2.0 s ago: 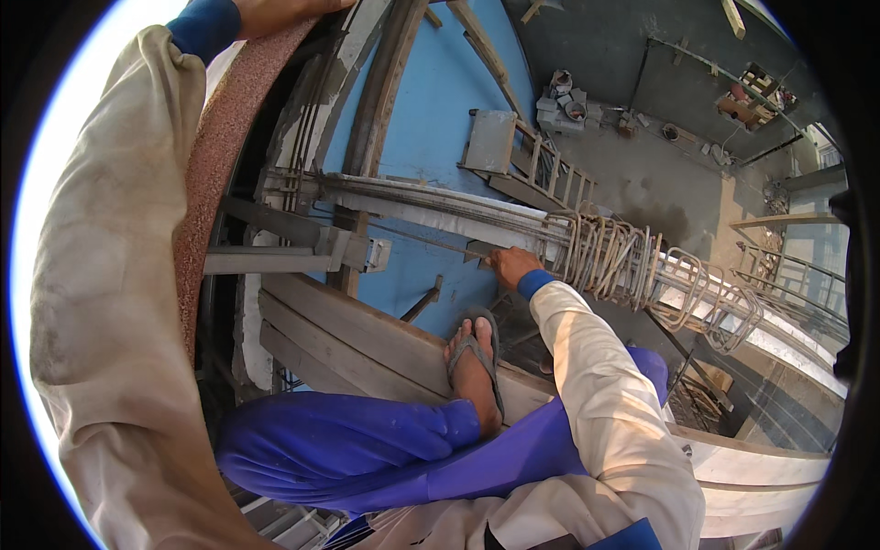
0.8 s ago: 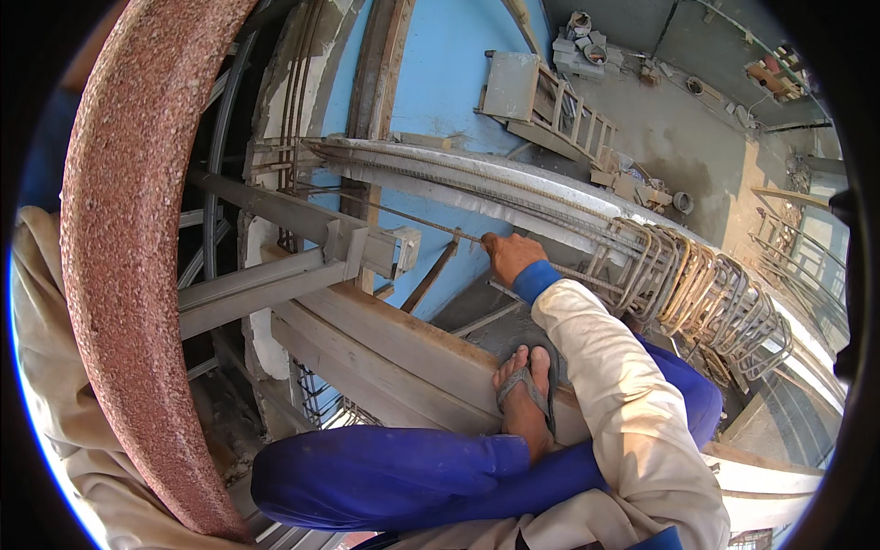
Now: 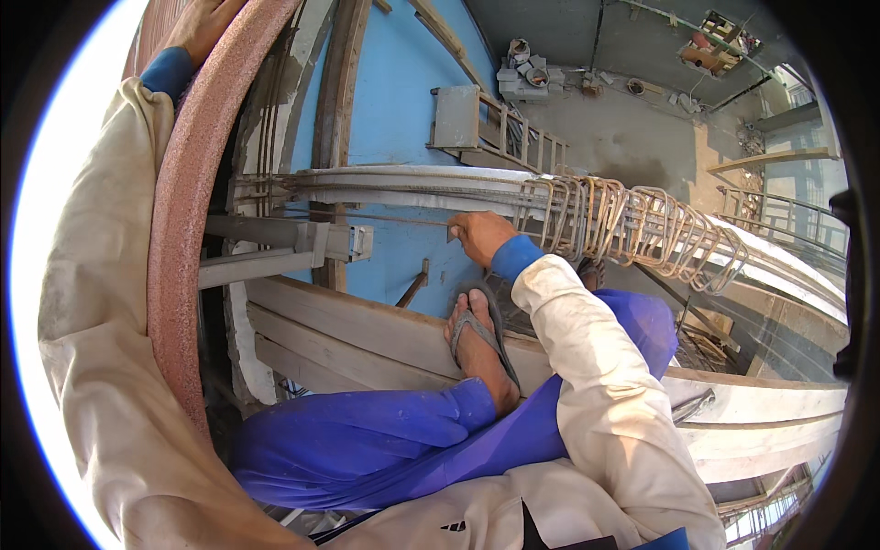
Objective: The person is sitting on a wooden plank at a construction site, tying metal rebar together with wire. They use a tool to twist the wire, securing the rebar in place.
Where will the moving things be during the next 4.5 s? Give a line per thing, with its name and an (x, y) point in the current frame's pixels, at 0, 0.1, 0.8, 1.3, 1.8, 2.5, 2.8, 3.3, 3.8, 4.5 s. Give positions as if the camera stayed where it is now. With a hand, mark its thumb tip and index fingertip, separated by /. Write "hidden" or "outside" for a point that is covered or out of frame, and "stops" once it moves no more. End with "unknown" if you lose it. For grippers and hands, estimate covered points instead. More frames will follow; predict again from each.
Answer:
long steel rebar rod: (467, 225) (508, 228) hidden hidden (492, 234) stops
left hand: (269, 2)/outside outside (541, 191)/(536, 183) (466, 186)/(470, 188) (470, 191)/(462, 186) (475, 189)/(474, 183) (472, 191)/(473, 182) (477, 203)/(485, 185) (477, 186)/(480, 182) (480, 198)/(486, 185)
right hand: (455, 231)/(453, 225) (506, 225)/(502, 216) (696, 346)/(692, 349) (694, 351)/(691, 355) (693, 357)/(689, 365) (684, 350)/(681, 354) stops

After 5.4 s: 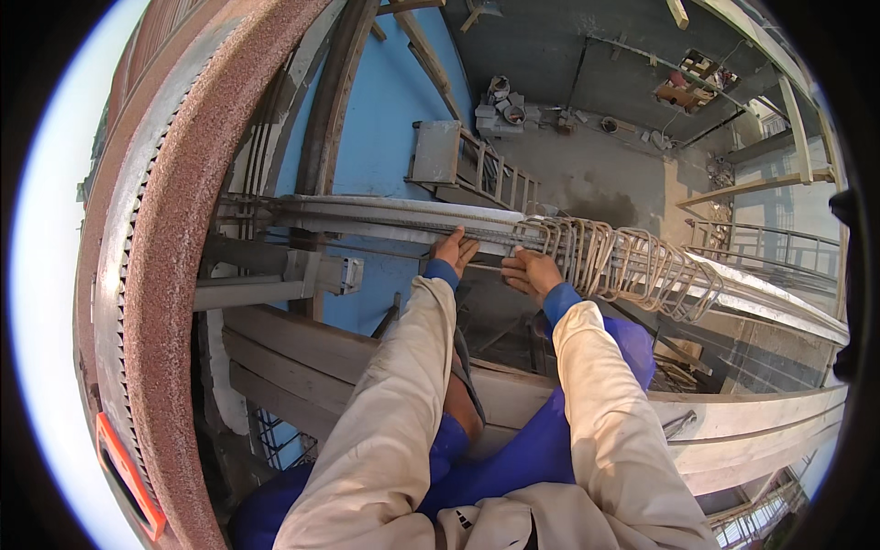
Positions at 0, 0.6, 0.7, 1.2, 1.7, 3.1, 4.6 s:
long hooked steel rebar rod: (492, 231) (478, 229) (474, 229) (482, 225) (501, 235) (555, 242) (468, 224)
left hand: (459, 225)/(461, 228) (463, 238)/(457, 246) (454, 221)/(444, 217) (455, 228)/(449, 226) (473, 258)/(468, 230) (420, 242)/(410, 230) (398, 204)/(408, 202)
right hand: (520, 244)/(514, 253) (529, 245)/(514, 248) (529, 245)/(513, 248) (524, 247)/(513, 252) (514, 249)/(505, 258) (482, 249)/(484, 251) (498, 230)/(512, 232)

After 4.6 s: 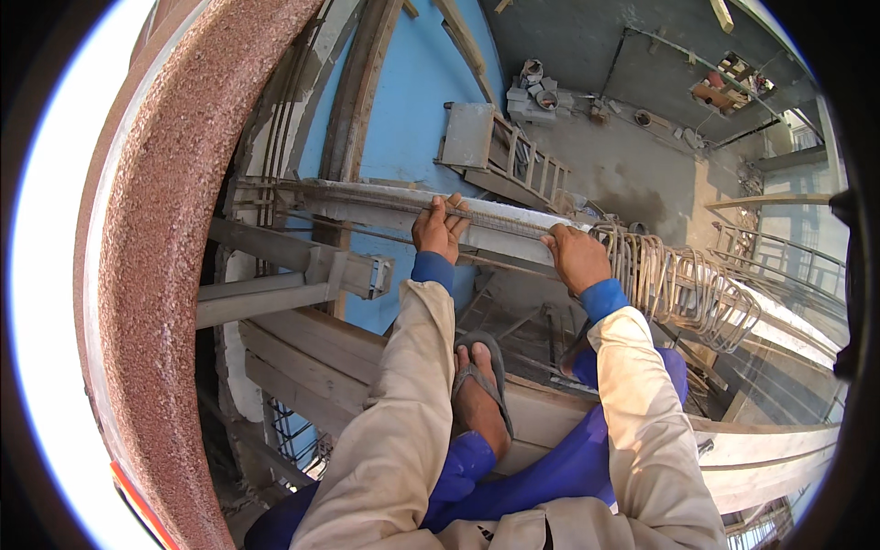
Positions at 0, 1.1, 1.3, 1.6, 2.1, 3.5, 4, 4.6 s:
long hooked steel rebar rod: (509, 223) (477, 201) (476, 200) (459, 197) (474, 204) (570, 222) (528, 219) (528, 219)
left hand: (435, 197)/(444, 195) (413, 167)/(426, 181) (415, 164)/(428, 184) (387, 165)/(399, 168) (394, 179)/(406, 172) (475, 227)/(481, 196) (505, 242)/(505, 215) (519, 234)/(516, 218)
right hand: (544, 237)/(557, 239) (511, 210)/(523, 223) (507, 204)/(521, 224) (489, 202)/(500, 206) (504, 212)/(512, 207) (548, 288)/(552, 289) (550, 290)/(552, 283) (571, 253)/(571, 231)

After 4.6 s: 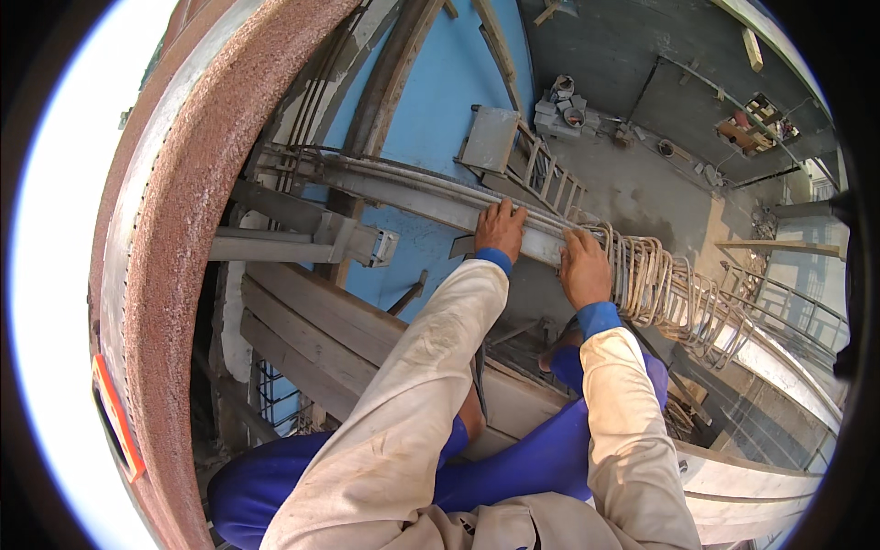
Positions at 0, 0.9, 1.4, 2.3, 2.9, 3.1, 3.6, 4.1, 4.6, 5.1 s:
long steel rebar rod: hidden hidden (573, 258) (522, 239) (503, 227) (490, 216) (457, 230) (451, 217) (464, 225) (470, 222)
left hand: (520, 230)/(519, 215) (515, 236)/(517, 220) (505, 241)/(503, 228) (521, 260)/(498, 250) (513, 261)/(485, 253) (500, 250)/(472, 243) (451, 240)/(435, 238) (454, 226)/(441, 220) (454, 228)/(441, 226) (460, 221)/(449, 224)
right hand: (567, 252)/(569, 231) (563, 255)/(564, 239) (555, 258)/(557, 249) (549, 271)/(557, 271) (544, 272)/(551, 272) (530, 265)/(539, 266) (481, 257)/(492, 260) (484, 239)/(494, 242) (483, 243)/(493, 246) (490, 237)/(499, 239)

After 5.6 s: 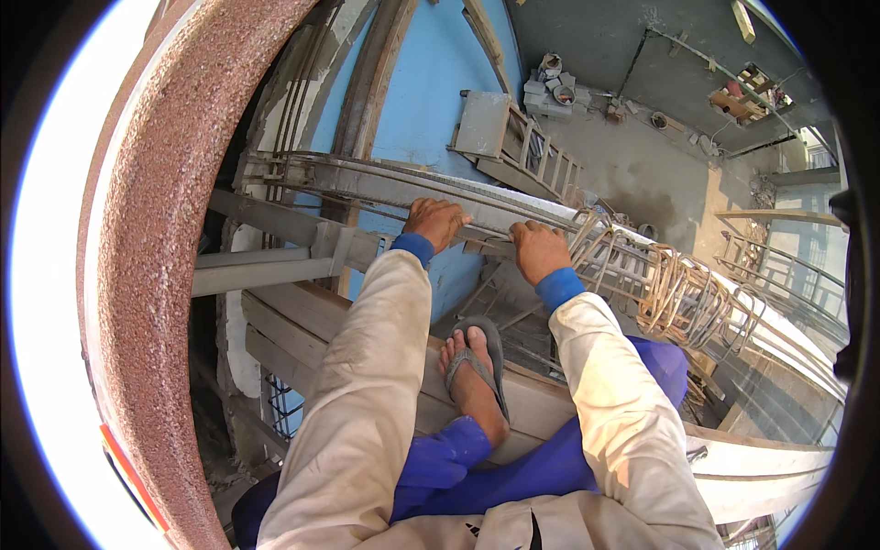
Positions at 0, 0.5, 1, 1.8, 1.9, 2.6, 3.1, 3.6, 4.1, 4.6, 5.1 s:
long steel rebar rod: (495, 238) (478, 226) (478, 226) (478, 226) (478, 226) (478, 226) (478, 226) hidden hidden hidden hidden
long hooked steel rebar rod: (498, 199) (492, 195) (476, 191) (452, 187) (446, 183) (475, 196) (604, 236) stops
left hand: (467, 216)/(458, 218) (429, 172)/(433, 169) (419, 168)/(427, 168) (387, 168)/(389, 162) (385, 166)/(388, 161) (396, 169)/(407, 161) (528, 231)/(517, 218) (561, 218)/(565, 187) outside outside (575, 483)/(561, 374)
right hand: (512, 237)/(520, 235) (520, 217)/(534, 208) (500, 200)/(514, 205) (475, 195)/(486, 201) (469, 191)/(480, 196) (504, 213)/(507, 203) (712, 418)/(728, 412) (688, 443)/(705, 429) (684, 443)/(703, 430) (695, 444)/(717, 434) (696, 446)/(718, 436)

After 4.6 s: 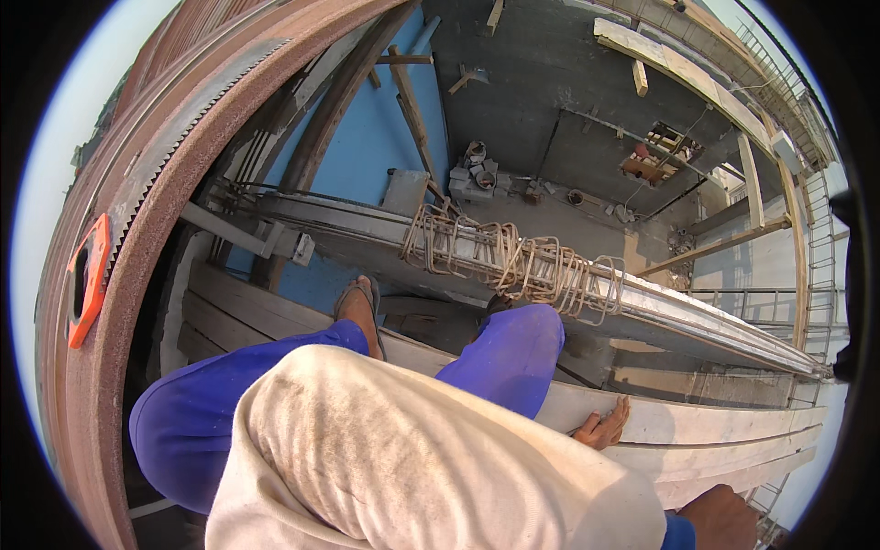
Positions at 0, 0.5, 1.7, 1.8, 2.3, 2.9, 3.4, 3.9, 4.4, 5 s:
bunch of rectangular steel stirrups: (513, 264) (513, 264) (493, 262) (493, 263) (489, 264) (493, 262) (493, 256) (496, 254) (494, 260) (503, 264)
left hand: (652, 462)/(666, 442) (345, 180)/(346, 159) (448, 274)/(446, 265) (449, 274)/(447, 266) (458, 284)/(456, 270) (448, 282)/(451, 273) (439, 251)/(437, 262) (430, 243)/(424, 258) (437, 246)/(432, 262) (443, 248)/(436, 263)
right hand: (600, 411)/(622, 397) (600, 412)/(623, 397) (445, 283)/(460, 269) (444, 281)/(461, 268) (460, 279)/(466, 266) (474, 269)/(476, 279) (461, 272)/(463, 276) (484, 256)/(481, 258) (460, 258)/(455, 257) (447, 270)/(446, 267)

